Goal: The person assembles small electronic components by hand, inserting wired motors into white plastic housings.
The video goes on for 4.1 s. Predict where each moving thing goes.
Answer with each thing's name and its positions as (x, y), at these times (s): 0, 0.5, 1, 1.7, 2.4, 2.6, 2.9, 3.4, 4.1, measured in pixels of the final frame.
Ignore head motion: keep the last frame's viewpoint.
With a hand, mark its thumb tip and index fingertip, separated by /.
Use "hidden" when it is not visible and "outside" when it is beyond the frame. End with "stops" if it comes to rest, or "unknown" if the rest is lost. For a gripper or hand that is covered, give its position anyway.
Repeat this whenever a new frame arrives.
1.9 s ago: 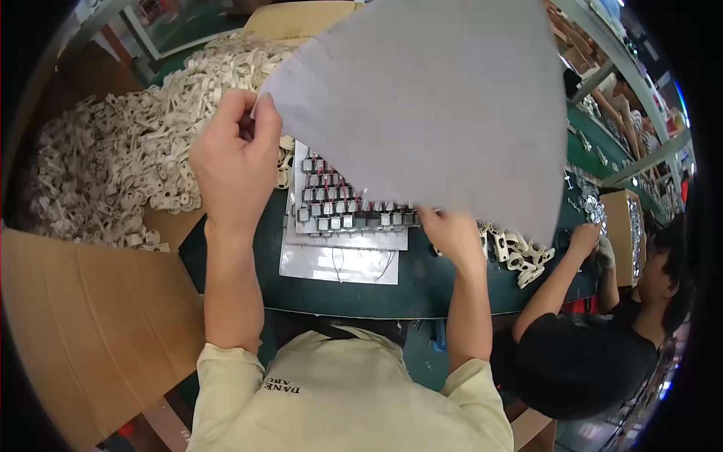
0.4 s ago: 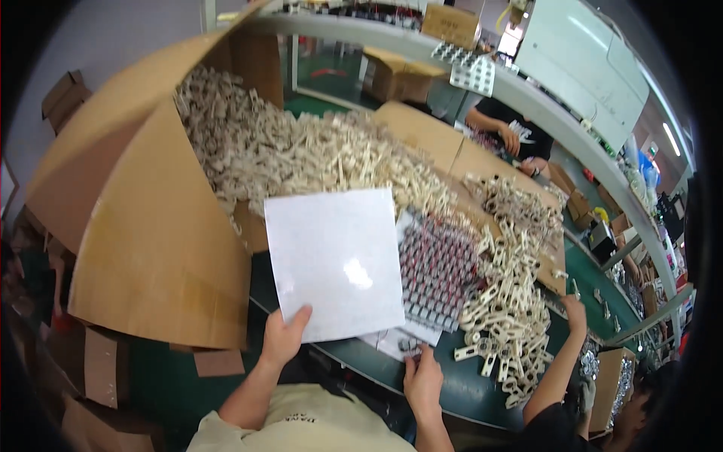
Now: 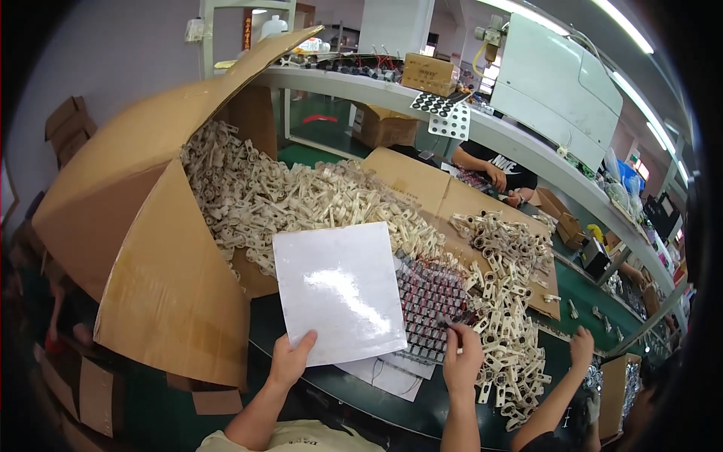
glossy white sheet: (340, 294) (347, 84) (331, 22) hidden hidden hidden hidden hidden hidden
white plastic housing: hidden (318, 305) (318, 305) (318, 305) (318, 303) (326, 303) (329, 313) (324, 333) (354, 338)
small wired motor: hidden hidden hidden hidden hidden hidden hidden (431, 313) (393, 379)
left hand: (312, 334)/(316, 328) (329, 134)/(325, 128) (349, 33)/(357, 31) (346, 56)/(354, 69) (323, 311)/(312, 299) (327, 305)/(323, 295) (331, 320)/(329, 306) (327, 345)/(320, 332) (339, 348)/(354, 339)
right hand: (452, 334)/(453, 328) (468, 348)/(469, 343) (469, 352)/(469, 348) (465, 355)/(465, 354) (473, 351)/(473, 347) (477, 358)/(480, 352) (458, 333)/(461, 328) (430, 317)/(436, 309) (385, 383)/(399, 371)

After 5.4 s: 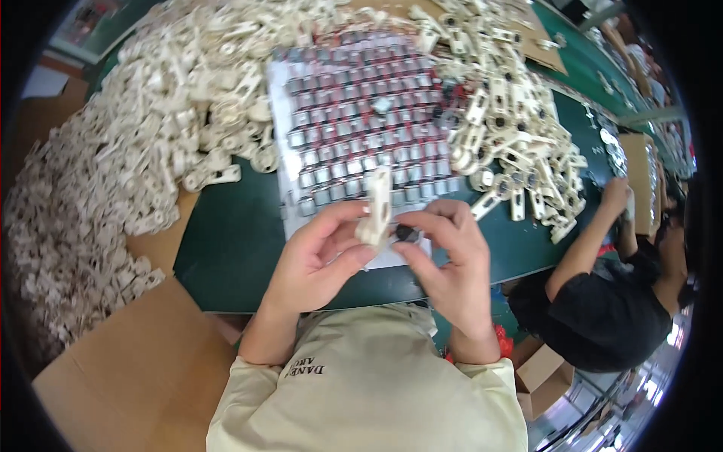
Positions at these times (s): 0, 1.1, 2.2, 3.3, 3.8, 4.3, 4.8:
white plastic housing: (376, 209) (359, 162) (393, 161) hidden hidden hidden hidden
small wired motor: (407, 233) (378, 180) (394, 187) hidden hidden hidden hidden
white plastic housing: hidden hidden hidden (209, 148) (253, 128) (287, 126) (305, 133)
small wired motor: hidden hidden hidden hidden (403, 117) (389, 150) (353, 196)
left hand: (368, 252)/(369, 209) (383, 193)/(377, 146) (387, 203)/(382, 173) (217, 155)/(204, 151) (262, 150)/(248, 120) (252, 147)/(280, 114) (294, 163)/(305, 130)
right hand: (406, 246)/(410, 220) (393, 185)/(396, 156) (395, 187)/(399, 167) (455, 164)/(455, 141) (415, 131)/(407, 112) (382, 169)/(390, 136) (349, 210)/(359, 182)

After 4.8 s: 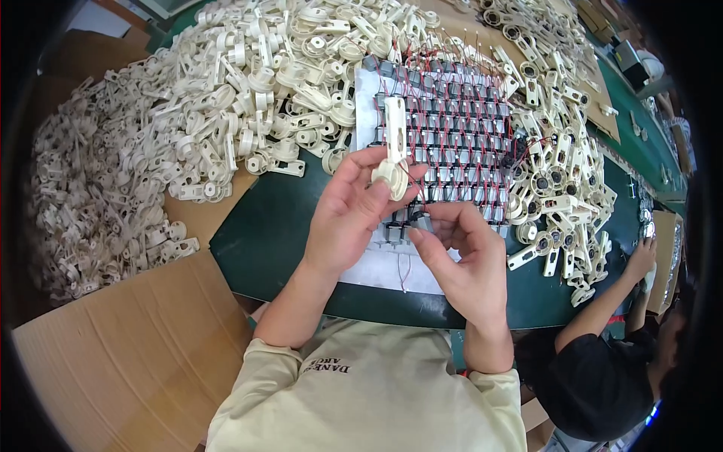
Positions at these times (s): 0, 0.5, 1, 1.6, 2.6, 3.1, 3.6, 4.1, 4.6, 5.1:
white plastic housing: (393, 153) (433, 179) (431, 181) (403, 182) (439, 199) (443, 187) hidden hidden hidden hidden
small wired motor: (421, 224) (451, 213) (443, 206) (410, 207) (429, 224) (439, 217) hidden hidden hidden hidden
white plastic housing: (336, 156) (336, 156) (336, 156) (336, 156) (336, 156) (336, 156) (323, 151) (357, 146) (387, 149) (385, 155)
small wired motor: hidden hidden hidden hidden hidden hidden hidden (503, 165) (436, 209) (443, 211)
left hand: (379, 180)/(391, 149) (416, 221)/(421, 181) (416, 222)/(420, 184) (415, 214)/(415, 172) (419, 229)/(420, 203) (431, 234)/(424, 203) (322, 163)/(312, 151) (329, 168)/(354, 141) (371, 172)/(391, 150) (374, 178)/(389, 151)
right hand: (416, 236)/(429, 211) (440, 226)/(450, 197) (439, 221)/(444, 199) (433, 218)/(441, 194) (433, 215)/(439, 197) (435, 220)/(446, 200) (551, 191)/(551, 183) (498, 169)/(507, 153) (441, 218)/(439, 190) (441, 226)/(446, 199)

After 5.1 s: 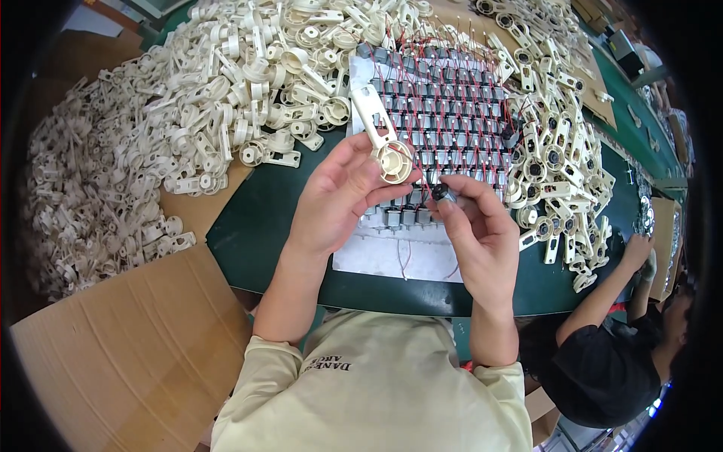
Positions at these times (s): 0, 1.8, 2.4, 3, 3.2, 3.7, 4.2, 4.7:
white plastic housing: (382, 138) (410, 166) (412, 177) (436, 184) (438, 185) (435, 191) hidden hidden
small wired motor: (443, 193) (423, 201) (417, 216) (436, 214) (439, 212) (440, 222) hidden hidden
left hand: (372, 160)/(385, 135) (426, 221)/(435, 183) (419, 221)/(427, 190) (427, 225)/(435, 194) (433, 223)/(431, 200) (439, 234)/(431, 204) (284, 172)/(273, 163) (281, 163)/(274, 144)
right hand: (441, 209)/(445, 181) (428, 229)/(447, 203) (435, 228)/(440, 202) (442, 211)/(447, 195) (443, 208)/(448, 193) (442, 220)/(451, 202) (535, 169)/(536, 167) (507, 209)/(508, 198)

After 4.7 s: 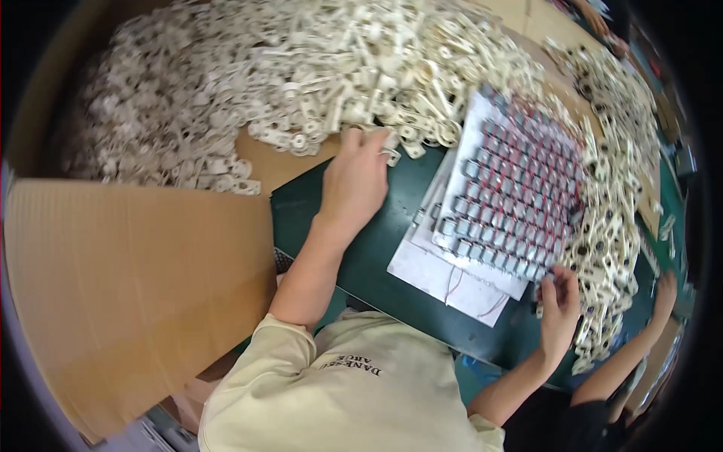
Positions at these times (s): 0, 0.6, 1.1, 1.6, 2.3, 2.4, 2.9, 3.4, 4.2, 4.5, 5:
white plastic housing: hidden (387, 126) (419, 130) (508, 176) (518, 222) (519, 234) (516, 227) (510, 220) (523, 237) (529, 242) (520, 249)
small wired motor: (549, 277) (557, 278) (569, 286) (514, 260) (518, 249) (520, 252) (523, 254) (503, 249) (511, 258) (515, 264) hidden
row of wired motors stuck together: (514, 266) (514, 266) (487, 293) (484, 303) stops
left hand: (381, 157)/(383, 138) (404, 152)/(395, 133) (432, 162)/(431, 128) (491, 193)/(507, 173) (498, 259)/(517, 219) (497, 264)/(518, 225) (494, 266)/(514, 233) (500, 260)/(520, 231) (498, 265)/(515, 238) (500, 267)/(518, 244) (509, 282)/(513, 256)
right hand: (548, 280)/(552, 271) (549, 283)/(559, 270) (571, 288)/(577, 275) (501, 266)/(514, 250) (508, 259)/(524, 245) (510, 259)/(526, 248) (516, 263)/(537, 252) (507, 265)/(526, 260) (520, 261)/(529, 249) (520, 260)/(529, 252) (511, 275)/(523, 260)

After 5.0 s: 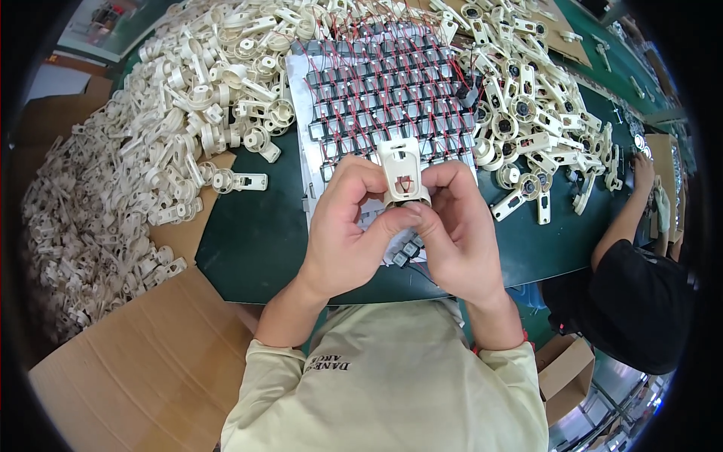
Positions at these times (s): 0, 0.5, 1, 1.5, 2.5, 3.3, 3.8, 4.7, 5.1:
row of wired motors stuck together: (409, 251) (409, 251) (430, 231) (428, 238) (458, 258) hidden hidden hidden hidden
white plastic housing: (239, 181) (239, 181) (239, 181) (239, 181) (239, 181) (244, 184) (240, 199) (231, 178) (231, 178)
white plastic housing: hidden hidden hidden hidden hidden (199, 178) (209, 168) (366, 165) (420, 198)
small wired motor: hidden hidden hidden hidden (471, 265) (470, 263) (421, 257) (416, 244) (433, 220)
left hand: (412, 213)/(396, 185) (335, 182)/(333, 156) (245, 196)/(240, 190) (412, 278)/(421, 239) (450, 237)/(448, 226) (230, 197)/(223, 184) (231, 207)/(225, 179) (344, 206)/(367, 164) (407, 247)/(411, 194)
right hand: (410, 204)/(415, 181) (536, 160)/(543, 143) (415, 277)/(407, 260) (447, 245)/(451, 235) (460, 267)/(476, 252) (468, 276)/(468, 250) (418, 272)/(416, 248) (411, 262)/(419, 231) (428, 238)/(438, 209)

